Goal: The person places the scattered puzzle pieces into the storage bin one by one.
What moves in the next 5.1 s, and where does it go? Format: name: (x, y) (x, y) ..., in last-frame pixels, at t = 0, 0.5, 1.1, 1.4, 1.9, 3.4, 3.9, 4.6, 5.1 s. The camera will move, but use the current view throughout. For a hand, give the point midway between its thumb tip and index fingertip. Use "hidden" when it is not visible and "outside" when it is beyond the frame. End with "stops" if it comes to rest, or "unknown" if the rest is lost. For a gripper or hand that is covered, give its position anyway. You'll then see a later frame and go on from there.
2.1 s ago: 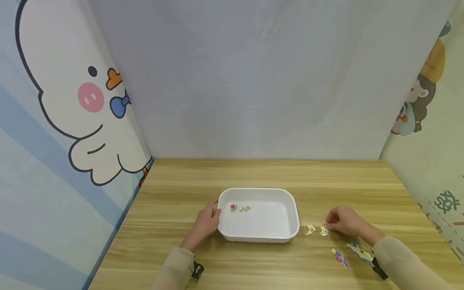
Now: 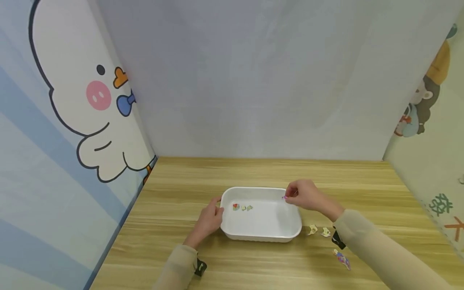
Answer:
small pink and purple puzzle piece: (285, 197) (272, 198) (262, 197) (258, 198) (256, 203) (256, 207) stops
right hand: (281, 196) (269, 195) (259, 194) (255, 196) (253, 200) (253, 202) (257, 200) (272, 193) (284, 193)

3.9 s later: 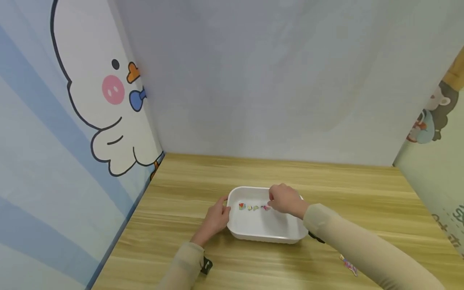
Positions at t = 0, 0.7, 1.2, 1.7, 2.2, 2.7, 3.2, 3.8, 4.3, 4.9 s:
yellow puzzle piece with a long tail: (321, 231) (321, 231) (321, 231) (321, 231) (321, 231) (320, 233) (319, 234) (320, 232) (323, 226) (325, 215)
right hand: (265, 200) (280, 194) (292, 194) (308, 204) (315, 216) (315, 225) (313, 228) (312, 223) (315, 219) (317, 208)

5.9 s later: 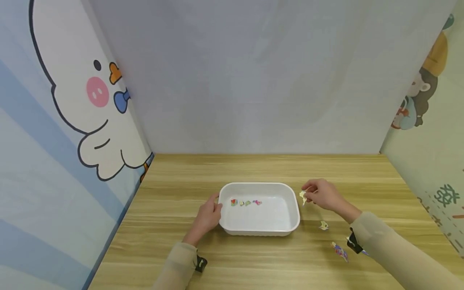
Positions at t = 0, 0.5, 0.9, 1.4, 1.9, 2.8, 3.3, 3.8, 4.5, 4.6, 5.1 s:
yellow puzzle piece with a long tail: (303, 197) (300, 192) (293, 192) (283, 195) (274, 198) (271, 201) (268, 201) (267, 203) stops
right hand: (296, 190) (294, 185) (287, 185) (277, 189) (269, 192) (267, 194) (264, 195) (263, 197) stops

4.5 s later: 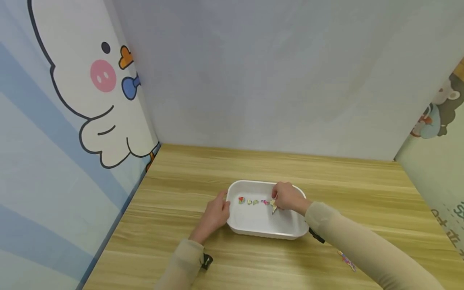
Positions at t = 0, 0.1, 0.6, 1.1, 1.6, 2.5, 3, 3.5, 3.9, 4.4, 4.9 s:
right hand: (271, 199) (271, 199) (272, 199) (273, 196) (275, 192) (299, 191) (309, 198) (325, 220) (329, 224) stops

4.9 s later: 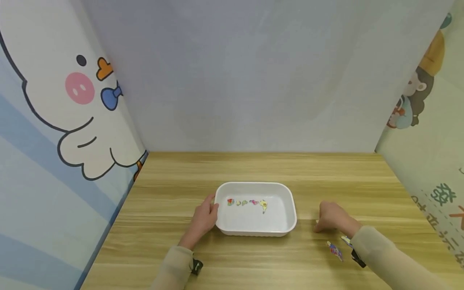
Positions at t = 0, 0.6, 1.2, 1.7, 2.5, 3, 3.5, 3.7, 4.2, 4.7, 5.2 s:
small pale yellow puzzle piece: (318, 222) (315, 221) (315, 222) (316, 218) (315, 209) (313, 204) (304, 198) (299, 197) (287, 198) (281, 198) (277, 198)
right hand: (312, 221) (309, 219) (310, 216) (311, 212) (308, 204) (307, 200) (299, 195) (295, 193) (281, 192) (276, 193) (273, 193)

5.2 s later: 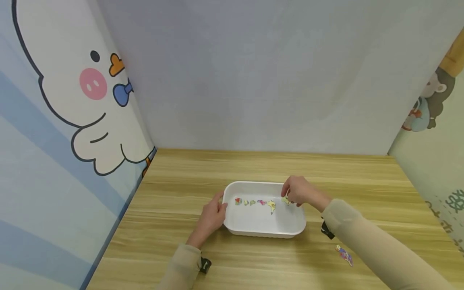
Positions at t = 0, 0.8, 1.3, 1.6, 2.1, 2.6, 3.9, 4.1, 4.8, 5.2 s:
right hand: (282, 194) (277, 198) (276, 200) (275, 200) (276, 199) (276, 198) (294, 192) (298, 193) (312, 212) (323, 226)

